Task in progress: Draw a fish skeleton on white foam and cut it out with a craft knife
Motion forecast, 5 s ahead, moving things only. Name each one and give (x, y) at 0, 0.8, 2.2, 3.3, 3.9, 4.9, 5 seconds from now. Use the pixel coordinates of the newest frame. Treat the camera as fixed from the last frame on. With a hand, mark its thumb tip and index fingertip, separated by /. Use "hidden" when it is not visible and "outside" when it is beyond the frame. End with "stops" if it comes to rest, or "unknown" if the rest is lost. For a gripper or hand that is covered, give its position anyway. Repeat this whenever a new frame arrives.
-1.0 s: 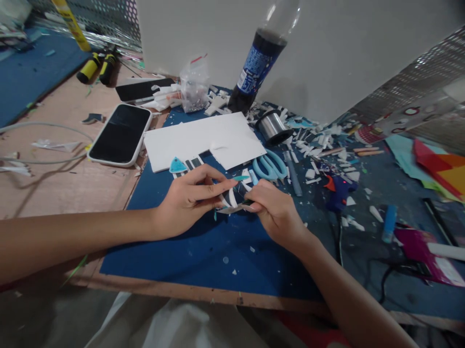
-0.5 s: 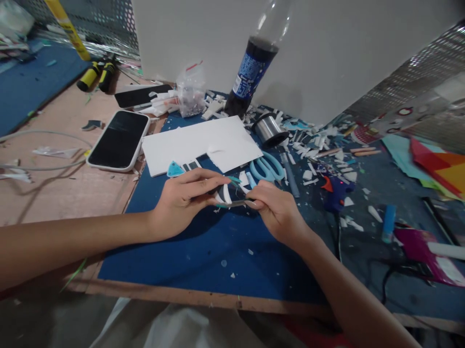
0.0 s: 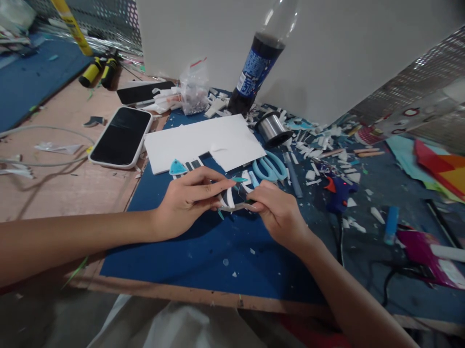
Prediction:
black, teal and white foam model: (231, 196) (231, 198) (231, 195) (231, 203) (231, 203) (233, 210) (230, 198)
left hand: (220, 195)/(241, 184) (221, 199)/(241, 188) (220, 197)/(236, 186) (224, 205)/(241, 192) (221, 202)/(240, 191) (228, 211)/(236, 203) (229, 211)/(236, 195)
right hand: (250, 201)/(251, 210) (247, 202)/(245, 207) (249, 199)/(246, 206) (246, 205)/(240, 207) (249, 204)/(243, 208) (246, 200)/(245, 207) (253, 193)/(250, 205)

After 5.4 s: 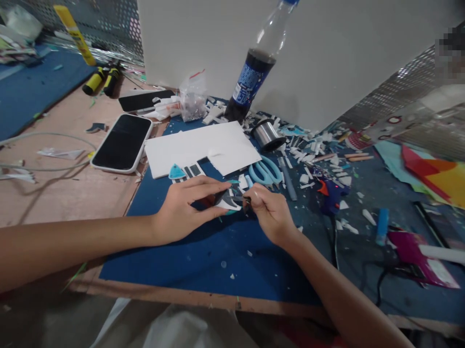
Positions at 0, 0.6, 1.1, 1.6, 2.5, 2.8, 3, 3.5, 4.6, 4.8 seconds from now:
black, teal and white foam model: (227, 199) (226, 199) (227, 202) (228, 202) (228, 205) (229, 206) (228, 204) (227, 208) (229, 210) (230, 211)
green-handled craft knife: (246, 200) (251, 198) (245, 201) (244, 201) (238, 203) (240, 207) (240, 206) (239, 210) stops
left hand: (225, 208)/(232, 187) (224, 206)/(229, 175) (225, 209)/(230, 178) (223, 208)/(229, 183) (220, 209)/(228, 192) (223, 211)/(229, 191) (224, 210)/(227, 190) (224, 211)/(232, 192) (229, 214)/(231, 196) (229, 215)/(232, 200)
right hand: (252, 194)/(248, 210) (254, 190)/(249, 215) (248, 197)/(250, 221) (248, 200)/(250, 224) (243, 202)/(245, 227) (247, 202)/(248, 228) (249, 202)/(249, 229) (246, 205)/(248, 231) (243, 207)/(246, 238) (242, 207)/(246, 238)

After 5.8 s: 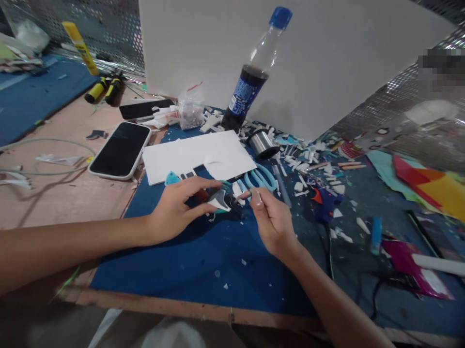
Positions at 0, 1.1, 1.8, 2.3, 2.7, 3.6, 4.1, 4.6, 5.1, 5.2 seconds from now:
black, teal and white foam model: (222, 199) (222, 208) (220, 207) (222, 210) (222, 209) (217, 204) (215, 203) (213, 199) (211, 203) (211, 203)
green-handled craft knife: (245, 196) (235, 205) (237, 204) (236, 207) (231, 211) (254, 199) (254, 200) (247, 198) (230, 205) (230, 205)
left hand: (216, 205)/(221, 185) (219, 213)/(222, 201) (219, 210)/(222, 198) (221, 213)/(226, 203) (222, 211)/(228, 198) (219, 209)/(222, 185) (221, 211)/(222, 186) (221, 210)/(212, 189) (219, 212)/(211, 196) (220, 214)/(212, 198)
right hand: (250, 198)/(242, 197) (238, 208)/(238, 227) (242, 207)/(241, 227) (237, 209)/(236, 228) (235, 212)/(232, 234) (233, 209)/(224, 202) (233, 207)/(223, 201) (246, 205)/(233, 191) (239, 208)/(230, 210) (239, 207)/(230, 210)

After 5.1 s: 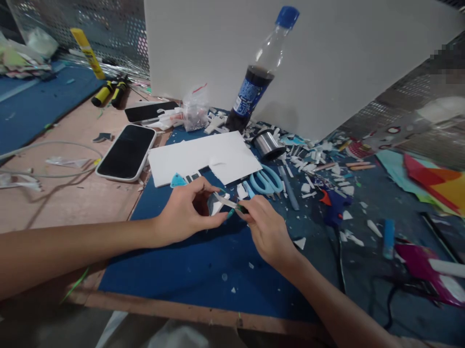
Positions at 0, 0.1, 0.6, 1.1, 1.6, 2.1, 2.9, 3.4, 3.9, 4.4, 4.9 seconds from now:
black, teal and white foam model: (217, 205) (218, 205) (226, 209) (227, 204) stops
green-handled craft knife: (236, 207) (237, 207) (243, 202) (238, 212) (241, 212) (240, 211) (244, 209) (242, 214) stops
left hand: (226, 214)/(217, 198) (227, 216)/(218, 200) (228, 224)/(231, 197) (229, 216)/(217, 201) (227, 215)/(212, 204) (228, 219)/(217, 201) (226, 216)/(226, 183) (228, 218)/(226, 188) (228, 221)/(224, 195) (227, 220)/(224, 194) (226, 219)/(230, 182)

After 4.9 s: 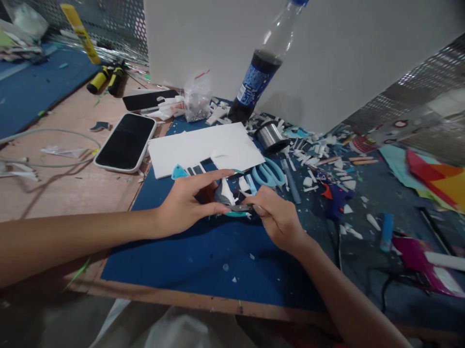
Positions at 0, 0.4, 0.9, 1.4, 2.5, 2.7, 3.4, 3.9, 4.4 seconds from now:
black, teal and white foam model: (230, 194) (229, 195) (231, 197) (229, 197) (233, 206) (231, 200) (232, 199) (232, 206) (234, 209)
left hand: (230, 210)/(234, 174) (230, 209)/(236, 174) (229, 209)/(238, 179) (227, 208)/(238, 180) (233, 217)/(228, 195) (231, 213)/(225, 192) (229, 209)/(234, 186) (228, 213)/(243, 191) (230, 215)/(238, 199)
right hand: (254, 203)/(244, 209) (253, 203)/(246, 211) (252, 204)/(241, 209) (250, 203)/(240, 209) (251, 208)/(243, 211) (250, 207)/(243, 208) (254, 200)/(249, 213) (251, 205)/(256, 223) (246, 207)/(256, 224)

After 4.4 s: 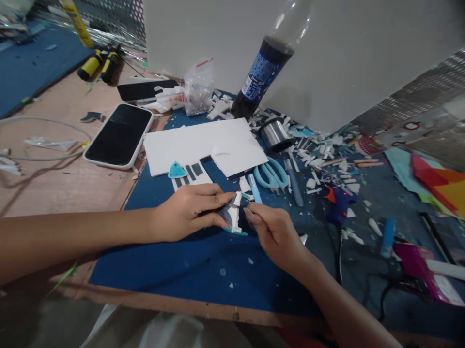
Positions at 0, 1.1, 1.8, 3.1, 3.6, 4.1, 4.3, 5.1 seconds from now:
black, teal and white foam model: (234, 214) (234, 220) (234, 222) (236, 223) (236, 227) (235, 209) (232, 208) (234, 214)
green-handled craft knife: (245, 208) (242, 215) (241, 217) (244, 218) (244, 221) (260, 210) (250, 205) (249, 204)
left hand: (230, 220)/(239, 202) (233, 228)/(244, 212) (233, 231)/(241, 214) (231, 230)/(247, 208) (230, 231)/(254, 210) (232, 222)/(239, 198) (233, 219)/(235, 197) (231, 225)/(241, 199)
right hand: (247, 211)/(257, 229) (241, 215)/(245, 233) (240, 216)/(247, 235) (242, 217)/(252, 238) (241, 219)/(250, 239) (259, 211)/(247, 223) (246, 212)/(237, 216) (255, 206)/(253, 226)

